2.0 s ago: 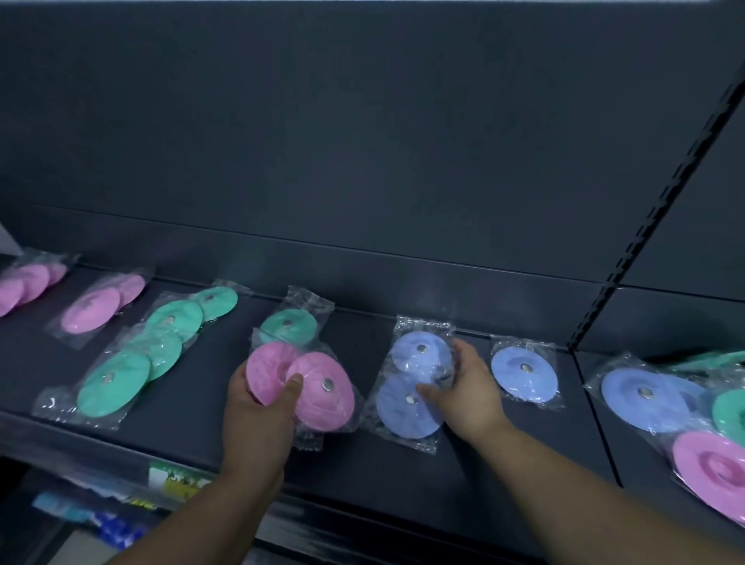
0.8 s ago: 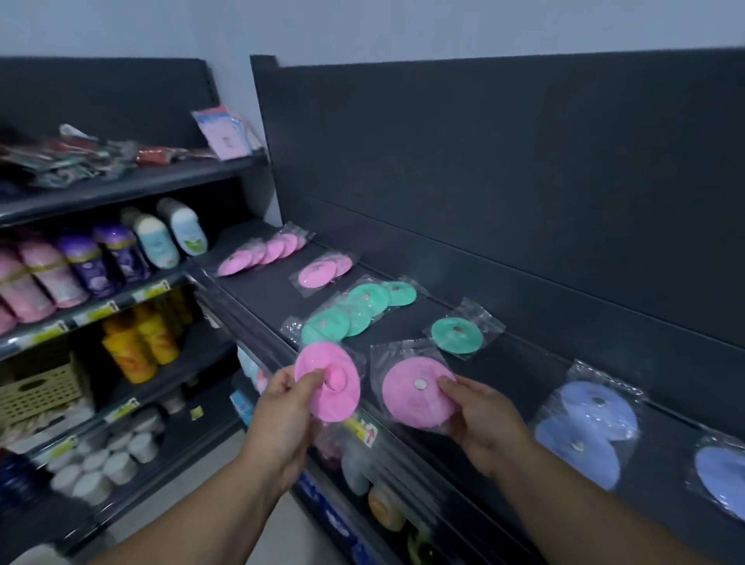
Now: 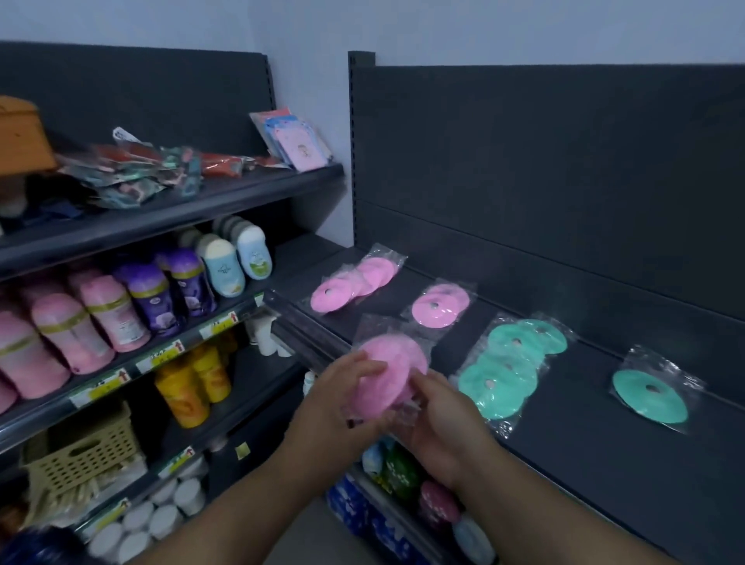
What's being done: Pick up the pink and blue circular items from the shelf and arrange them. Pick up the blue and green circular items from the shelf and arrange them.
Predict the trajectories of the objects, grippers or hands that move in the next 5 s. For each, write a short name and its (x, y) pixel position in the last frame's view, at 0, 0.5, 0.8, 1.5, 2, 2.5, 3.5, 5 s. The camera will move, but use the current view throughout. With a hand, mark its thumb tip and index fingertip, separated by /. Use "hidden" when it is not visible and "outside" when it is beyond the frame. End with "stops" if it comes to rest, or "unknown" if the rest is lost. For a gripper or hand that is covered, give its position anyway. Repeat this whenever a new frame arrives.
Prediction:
pink round drain cover in clear wrap: (380, 377) (368, 285) (375, 274) (393, 295) (420, 296) (420, 296) (420, 296) hidden
pink round drain cover in clear wrap: (405, 361) (403, 283) (434, 283) (437, 292) (406, 319) (404, 338) (415, 329) hidden
left hand: (403, 417)/(394, 371) (380, 314)/(361, 265) (380, 295)/(360, 259) (403, 271)/(412, 254) (414, 278)/(410, 265) (408, 310)/(412, 299) (423, 347)/(444, 320) unknown
right hand: (406, 372)/(391, 368) (406, 291)/(392, 290) (440, 289)/(438, 285) (452, 301)/(446, 297) (417, 316)/(429, 310) (412, 328)/(449, 322) (467, 359)/(497, 348) unknown

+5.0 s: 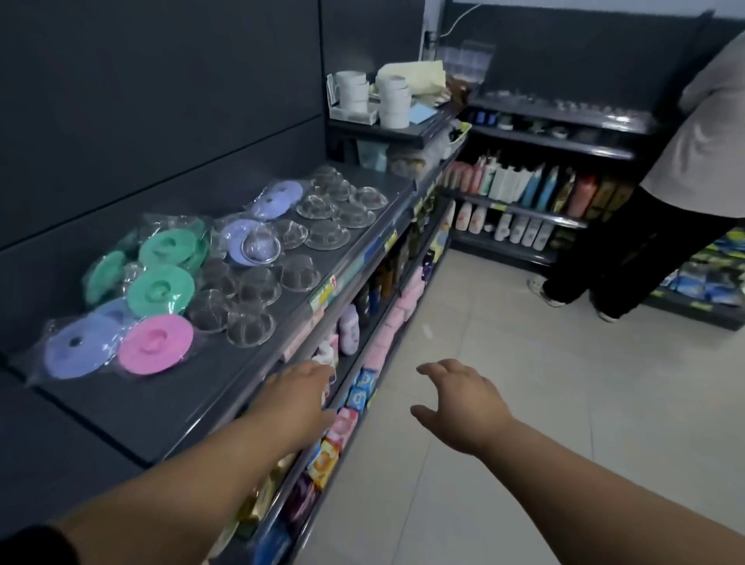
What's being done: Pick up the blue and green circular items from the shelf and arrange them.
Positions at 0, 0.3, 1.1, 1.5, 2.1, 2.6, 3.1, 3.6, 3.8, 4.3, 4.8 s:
blue round drain cover in clear wrap: (244, 239) (244, 239) (244, 239) (244, 239) (247, 237) (254, 196) (236, 200) (231, 215) (208, 232) (124, 296) (114, 314)
blue round drain cover in clear wrap: (271, 204) (271, 204) (271, 204) (271, 204) (270, 202) (267, 174) (261, 171) (241, 180) (218, 191) (133, 243) (119, 260)
blue round drain cover in clear wrap: (287, 191) (287, 191) (287, 191) (287, 191) (285, 187) (283, 183) (279, 190) (266, 204) (249, 217) (180, 271) (167, 291)
green round drain cover in clear wrap: (169, 248) (169, 248) (169, 248) (169, 248) (169, 248) (169, 248) (169, 248) (169, 248) (169, 248) (169, 248) (165, 229)
left hand: (340, 404)/(337, 365) (359, 300)/(352, 276) (280, 218)/(253, 205) (274, 222)/(228, 213) (246, 208)/(250, 210) (235, 159)/(240, 157) (225, 175)/(238, 188) (255, 176)/(236, 194) (225, 197)/(207, 210) (138, 249)/(117, 266) (125, 269)/(102, 289)
right hand: (411, 403)/(417, 362) (399, 305)/(398, 277) (339, 207)/(331, 194) (304, 193)/(295, 181) (280, 202)/(264, 183) (280, 163)/(267, 144) (280, 164)/(271, 160) (263, 184)/(250, 179) (248, 193)/(231, 184) (196, 251)/(158, 235) (182, 215)/(160, 216)

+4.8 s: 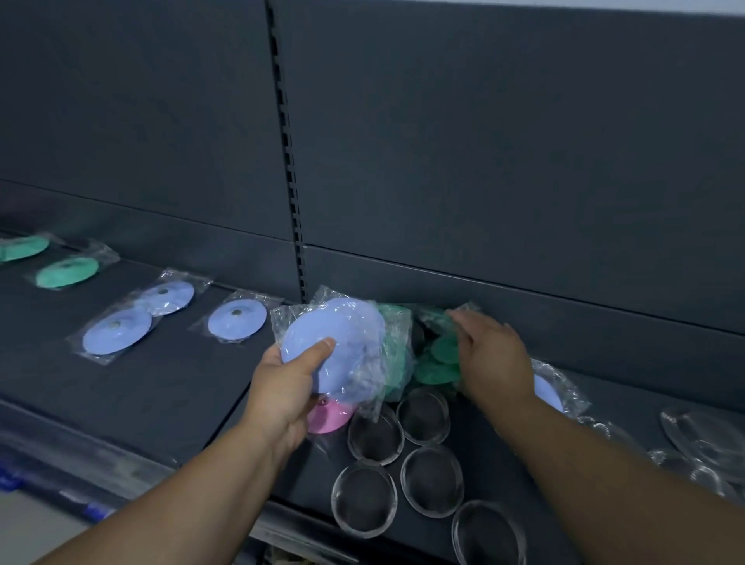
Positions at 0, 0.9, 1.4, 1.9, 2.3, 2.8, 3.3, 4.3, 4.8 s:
blue round drain cover in clear wrap: (321, 351) outside outside outside outside outside outside outside outside
blue round drain cover in clear wrap: (359, 323) hidden hidden hidden hidden outside outside outside outside
blue round drain cover in clear wrap: (353, 380) outside outside outside outside outside outside outside outside
green round drain cover in clear wrap: (442, 325) (347, 507) outside outside outside outside outside hidden hidden
left hand: (333, 339)/(318, 333) outside outside outside outside outside outside outside outside
right hand: (465, 330)/(449, 313) (376, 508)/(362, 502) outside outside outside outside outside/(13, 278) outside outside/(19, 290)

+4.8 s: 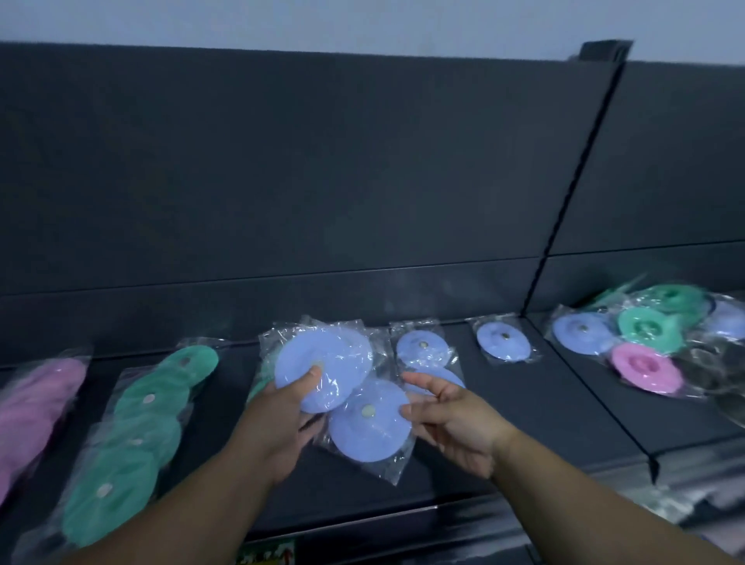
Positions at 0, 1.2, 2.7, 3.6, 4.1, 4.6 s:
blue round drain cover in clear wrap: (315, 370) (447, 365) (481, 389) (469, 425) (474, 414) (474, 414)
blue round drain cover in clear wrap: (353, 352) (457, 364) (484, 357) (518, 412) (517, 394) (517, 394)
blue round drain cover in clear wrap: (370, 419) (511, 382) (511, 358) stops
left hand: (323, 367)/(325, 357) (451, 362)/(438, 358) (487, 388)/(474, 376) (448, 409)/(426, 386) (486, 433)/(453, 387) (485, 418)/(455, 380)
right hand: (399, 412)/(395, 379) (512, 359)/(509, 325) (506, 372)/(502, 371) (534, 372)/(543, 348) (524, 427)/(514, 369) (538, 419)/(542, 372)

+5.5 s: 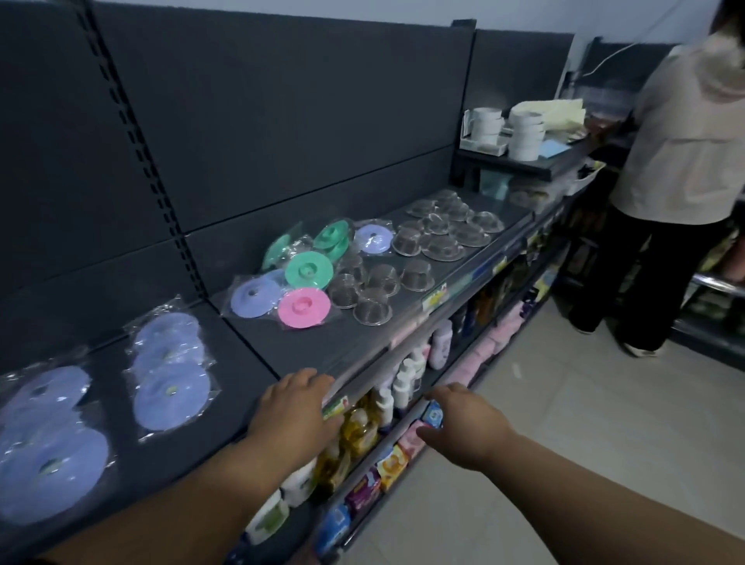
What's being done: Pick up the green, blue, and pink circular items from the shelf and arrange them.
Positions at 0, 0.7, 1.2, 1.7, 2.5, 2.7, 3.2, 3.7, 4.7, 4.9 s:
green round drain cover in clear wrap: (309, 270) (309, 270) (309, 270) (309, 270) (309, 270) (309, 270) (313, 268) (318, 267) (363, 240) (343, 268)
blue round drain cover in clear wrap: (374, 239) (374, 239) (373, 241) (371, 246) (386, 194) (374, 213) (346, 261) (293, 269) (328, 280) (320, 308)
bunch of wrapped green drain covers: (333, 238) (333, 238) (338, 232) (351, 224) (360, 209) (359, 217) (335, 258) (301, 277) (345, 290) (343, 323)
left hand: (348, 407)/(336, 365) (369, 255)/(350, 229) (352, 253)/(332, 222) (365, 238)/(348, 214) (349, 203)/(345, 195) (351, 210)/(350, 201) (348, 241)/(321, 247) (290, 258)/(273, 259) (343, 271)/(324, 278) (341, 303)/(317, 313)
right hand: (414, 425)/(421, 394) (410, 263)/(410, 250) (378, 230)/(370, 212) (382, 235)/(364, 210) (392, 166)/(399, 174) (379, 181)/(382, 187) (345, 229)/(349, 230) (325, 252)/(317, 242) (365, 232)/(368, 239) (351, 261)/(331, 249)

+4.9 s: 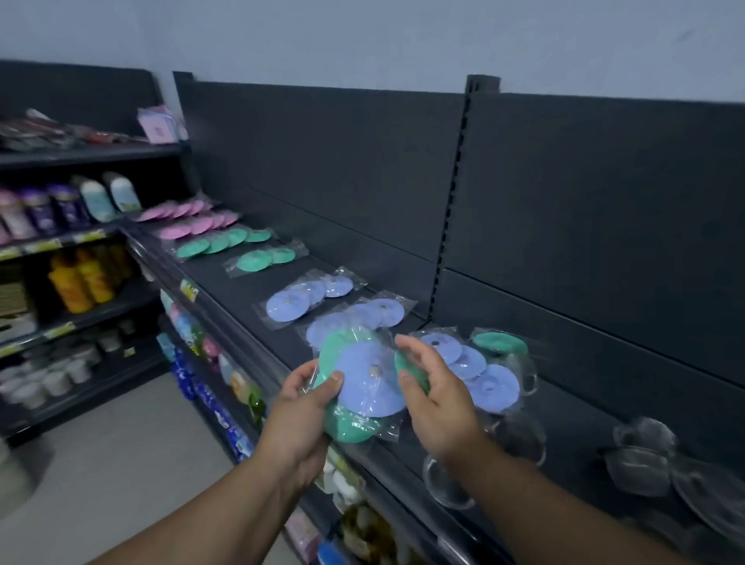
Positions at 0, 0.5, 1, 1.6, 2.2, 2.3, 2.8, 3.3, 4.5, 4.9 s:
green round drain cover in clear wrap: (411, 375) (176, 371) (129, 323) (221, 256) (226, 269) (216, 263) (233, 264) hidden hidden (225, 254)
blue round drain cover in clear wrap: (371, 377) (107, 369) (67, 316) (168, 232) (202, 205) (201, 207) (201, 213) (203, 224) (196, 224) (193, 216)
bunch of wrapped green drain covers: (343, 396) (73, 393) (44, 338) (155, 246) (189, 219) (188, 221) (186, 225) (188, 224) (203, 233) (199, 227)
green round drain cover in clear wrap: hidden hidden hidden hidden hidden hidden hidden (182, 240) (193, 253) (214, 267)
left hand: (342, 374)/(335, 360) (65, 371)/(74, 358) (44, 320)/(59, 314) (151, 235)/(157, 233) (189, 207)/(199, 206) (189, 209)/(199, 207) (185, 214)/(197, 214) (188, 220)/(198, 216) (192, 220)/(197, 222) (187, 210)/(193, 215)
right hand: (399, 369)/(393, 337) (116, 355)/(154, 350) (88, 296)/(118, 309) (222, 241)/(221, 245) (221, 260)/(251, 258) (212, 256)/(238, 244) (223, 267)/(237, 253) (196, 221)/(211, 224) (187, 253)/(215, 246) (213, 268)/(240, 253)

